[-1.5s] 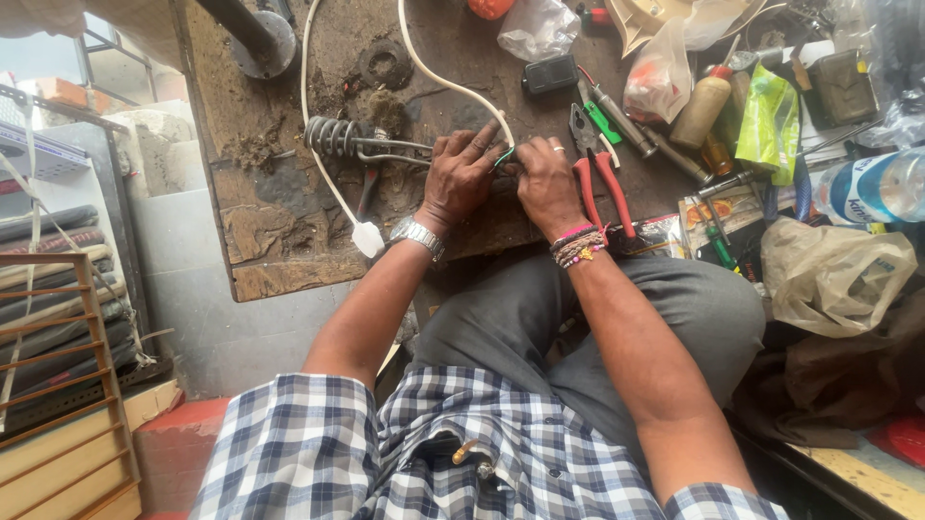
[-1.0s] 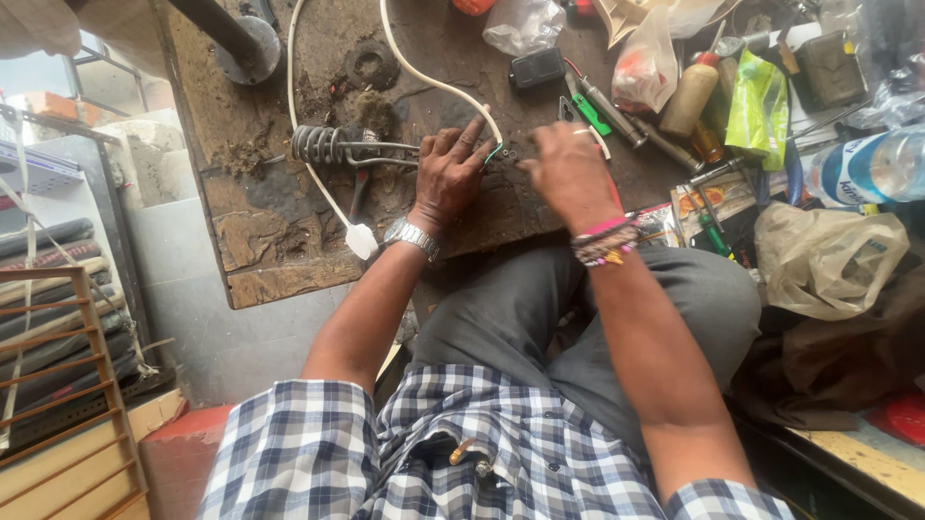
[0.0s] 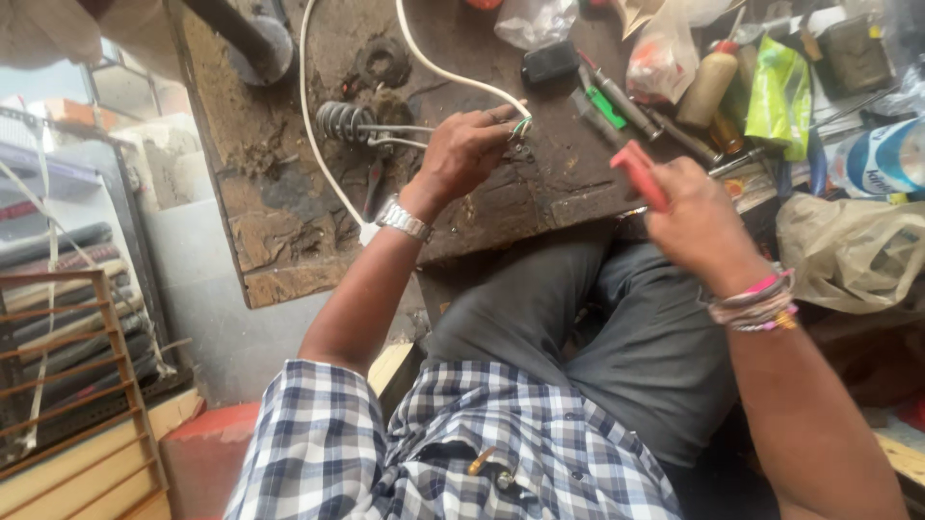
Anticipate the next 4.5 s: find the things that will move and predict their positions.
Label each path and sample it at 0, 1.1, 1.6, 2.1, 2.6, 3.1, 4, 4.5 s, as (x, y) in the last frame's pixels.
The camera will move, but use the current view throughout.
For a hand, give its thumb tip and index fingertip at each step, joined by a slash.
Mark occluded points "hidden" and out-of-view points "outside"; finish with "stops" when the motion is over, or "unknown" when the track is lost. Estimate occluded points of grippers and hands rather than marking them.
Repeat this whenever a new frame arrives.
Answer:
red-handled pliers: (624, 156) (597, 180) (614, 161) (616, 156) (619, 151) (607, 180) (614, 179) (633, 153)
coiled immersion heater with white cord: (390, 131) (389, 122) (394, 119) (394, 119) (393, 118) (400, 107) stops
right hand: (657, 209)/(643, 177) (626, 228)/(597, 180) (647, 226)/(623, 176) (644, 189)/(626, 160) (641, 184)/(620, 145) (641, 241)/(615, 197) (635, 234)/(614, 203) (663, 210)/(639, 171)

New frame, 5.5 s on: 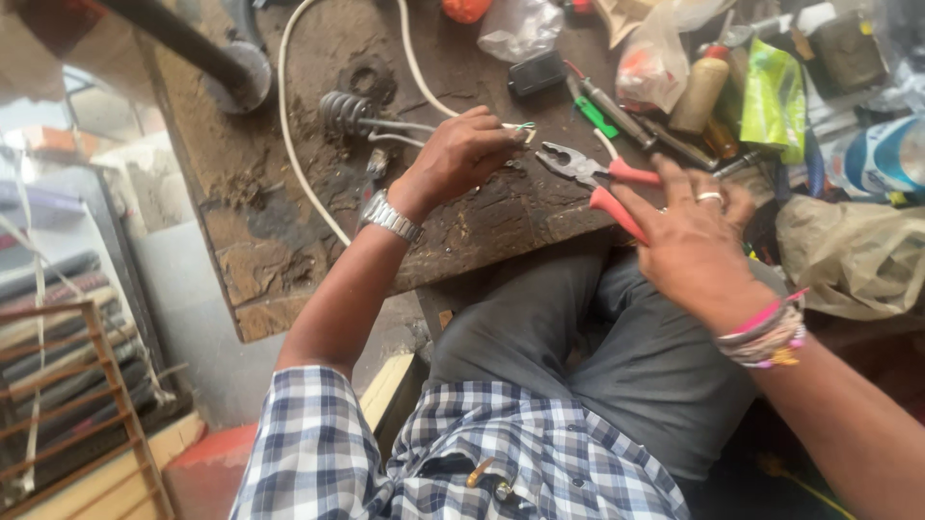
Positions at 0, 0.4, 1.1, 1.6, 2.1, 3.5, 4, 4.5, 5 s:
red-handled pliers: (607, 181) (594, 173) (595, 182) (591, 177) (589, 175) (598, 172) (595, 171) (603, 177) (574, 164)
left hand: (512, 156)/(522, 139) (511, 158)/(520, 137) (505, 162)/(513, 145) (512, 159)/(514, 147) (512, 156)/(514, 148) (515, 158)/(519, 141) (516, 153)/(516, 140) (514, 151)/(511, 141) (505, 146)/(519, 113)
right hand: (640, 240)/(614, 188) (638, 206)/(609, 170) (634, 243)/(606, 195) (618, 202)/(610, 171) (615, 196)/(604, 163) (618, 194)/(612, 158) (644, 209)/(611, 174) (659, 217)/(604, 178) (602, 197)/(591, 169)

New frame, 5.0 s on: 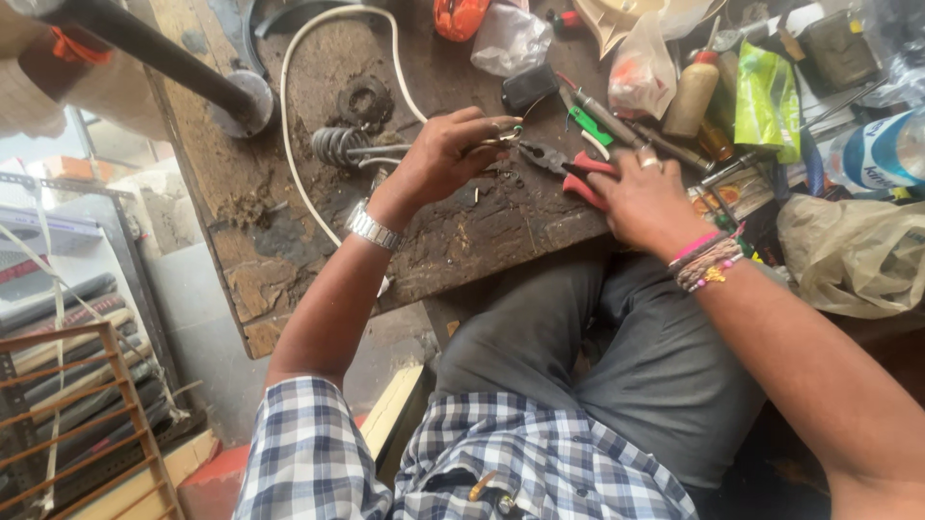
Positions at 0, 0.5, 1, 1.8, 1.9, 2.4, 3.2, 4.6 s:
red-handled pliers: (572, 170) (630, 189) (630, 189) (630, 189) (630, 189) (630, 189) (571, 173) (572, 167)
coiled immersion heater with white cord: (380, 153) (383, 157) (380, 170) (383, 189) (382, 189) (388, 190) (390, 181) (354, 162)
left hand: (501, 156)/(514, 122) (503, 163)/(501, 146) (501, 167)/(484, 161) (479, 157)/(471, 148) (479, 162)/(470, 152) (451, 184)/(446, 183) (466, 178)/(469, 163) (427, 127)/(419, 118)
right hand: (603, 202)/(591, 175) (545, 145)/(537, 135) (522, 153)/(514, 144) (542, 172)/(539, 154) (521, 197)/(517, 191) (490, 222)/(491, 225) (571, 183)/(576, 177) (574, 196)/(572, 197)

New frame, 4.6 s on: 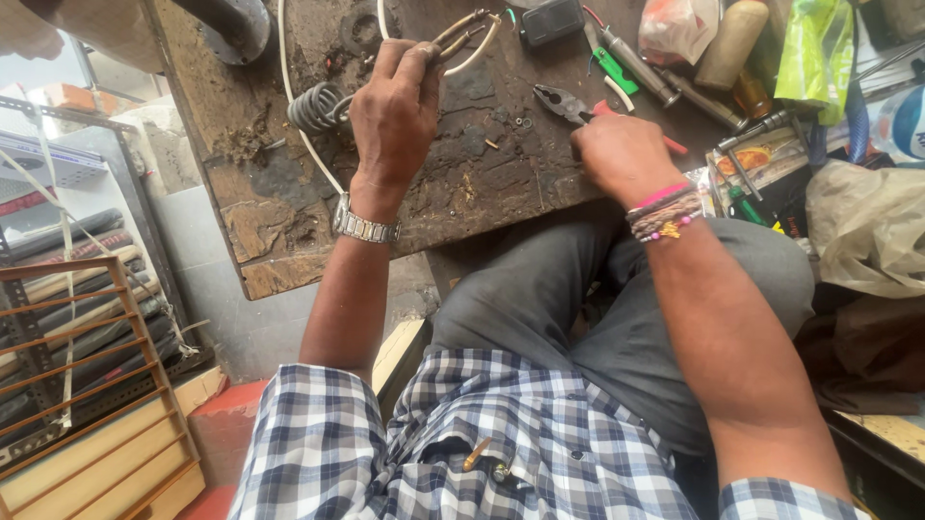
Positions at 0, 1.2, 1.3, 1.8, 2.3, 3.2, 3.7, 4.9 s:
coiled immersion heater with white cord: (356, 95) (382, 123) stops
left hand: (438, 61)/(430, 50) (476, 133)/(471, 116) (476, 133)/(472, 116) (476, 138)/(468, 114) (472, 140)/(465, 112) (475, 142)/(469, 121) (476, 141)/(471, 124) (478, 142)/(475, 130)
right hand: (593, 152)/(590, 153) (563, 125)/(611, 25) (552, 150)/(611, 48) (501, 239)/(500, 215) (511, 243)/(504, 203) (756, 65)/outside (737, 67)/(763, 21) (716, 113)/(728, 104)

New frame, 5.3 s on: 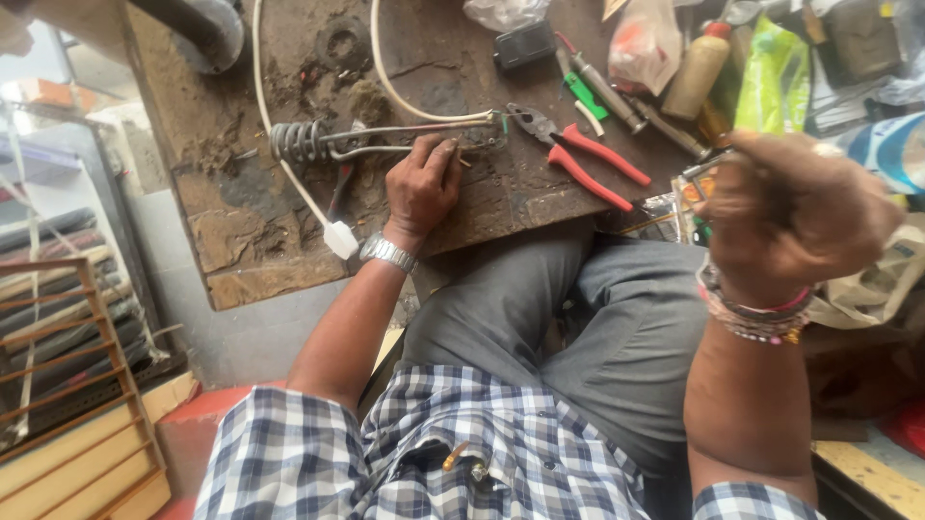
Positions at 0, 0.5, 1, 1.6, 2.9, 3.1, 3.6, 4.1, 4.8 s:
small metal terminal piece: (466, 158) (466, 158) (466, 158) (466, 158) (466, 158) (467, 157) (482, 158) (533, 125) (526, 104)
left hand: (455, 152)/(452, 139) (455, 151)/(448, 139) (441, 147)/(443, 133) (348, 122)/(342, 122) (509, 166)/(512, 158) (465, 164)/(465, 159) (489, 171)/(481, 164) (524, 122)/(510, 106) (521, 110)/(520, 101)
right hand: (709, 147)/(727, 126) (671, 204)/(684, 206) (743, 173)/(739, 171) (689, 148)/(699, 156) (585, 145)/(607, 147) (586, 150)/(606, 146) (566, 150)/(565, 130) (548, 141)/(545, 125) (572, 95)/(569, 83)

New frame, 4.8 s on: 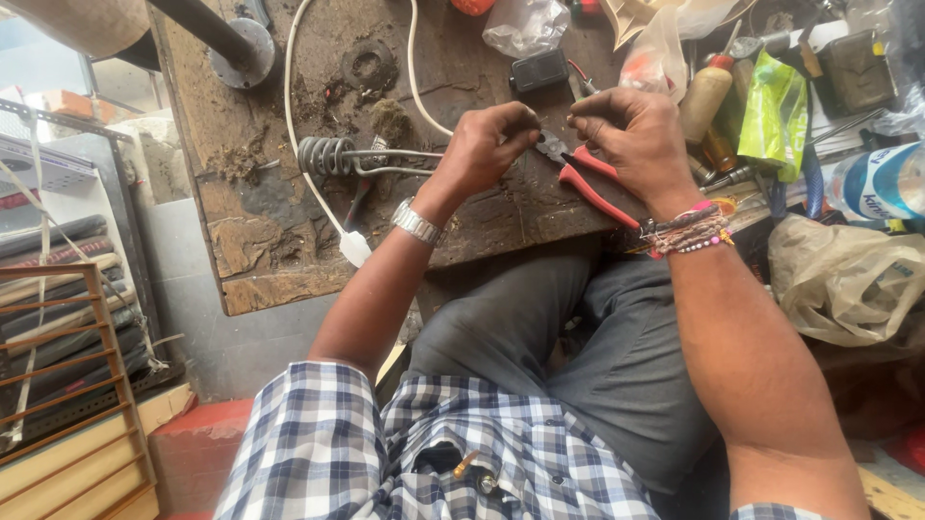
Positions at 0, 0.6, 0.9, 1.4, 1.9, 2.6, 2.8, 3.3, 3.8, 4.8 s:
red-handled pliers: (577, 165) (577, 165) (577, 165) (577, 165) (577, 165) (577, 165) (577, 165) (577, 165) (580, 156) (622, 96)
small metal terminal piece: (538, 129) (544, 131) (576, 124) (501, 117) (544, 154) (548, 156) (548, 155) (537, 159) (474, 134) (494, 53)
left hand: (533, 133)/(532, 126) (544, 141)/(542, 123) (569, 137)/(573, 120) (497, 115)/(499, 125) (536, 157)/(536, 154) (545, 158)/(544, 154) (543, 160)/(543, 157) (532, 163)/(533, 165) (471, 134)/(472, 139) (480, 58)/(481, 58)
right hand: (582, 122)/(579, 111) (594, 109)/(600, 94) (582, 126)/(589, 101) (692, 37)/(656, 25) (557, 153)/(552, 141) (556, 155)/(555, 153) (555, 156)/(559, 152) (545, 165)/(543, 166) (590, 191)/(609, 155) (617, 176)/(613, 134)

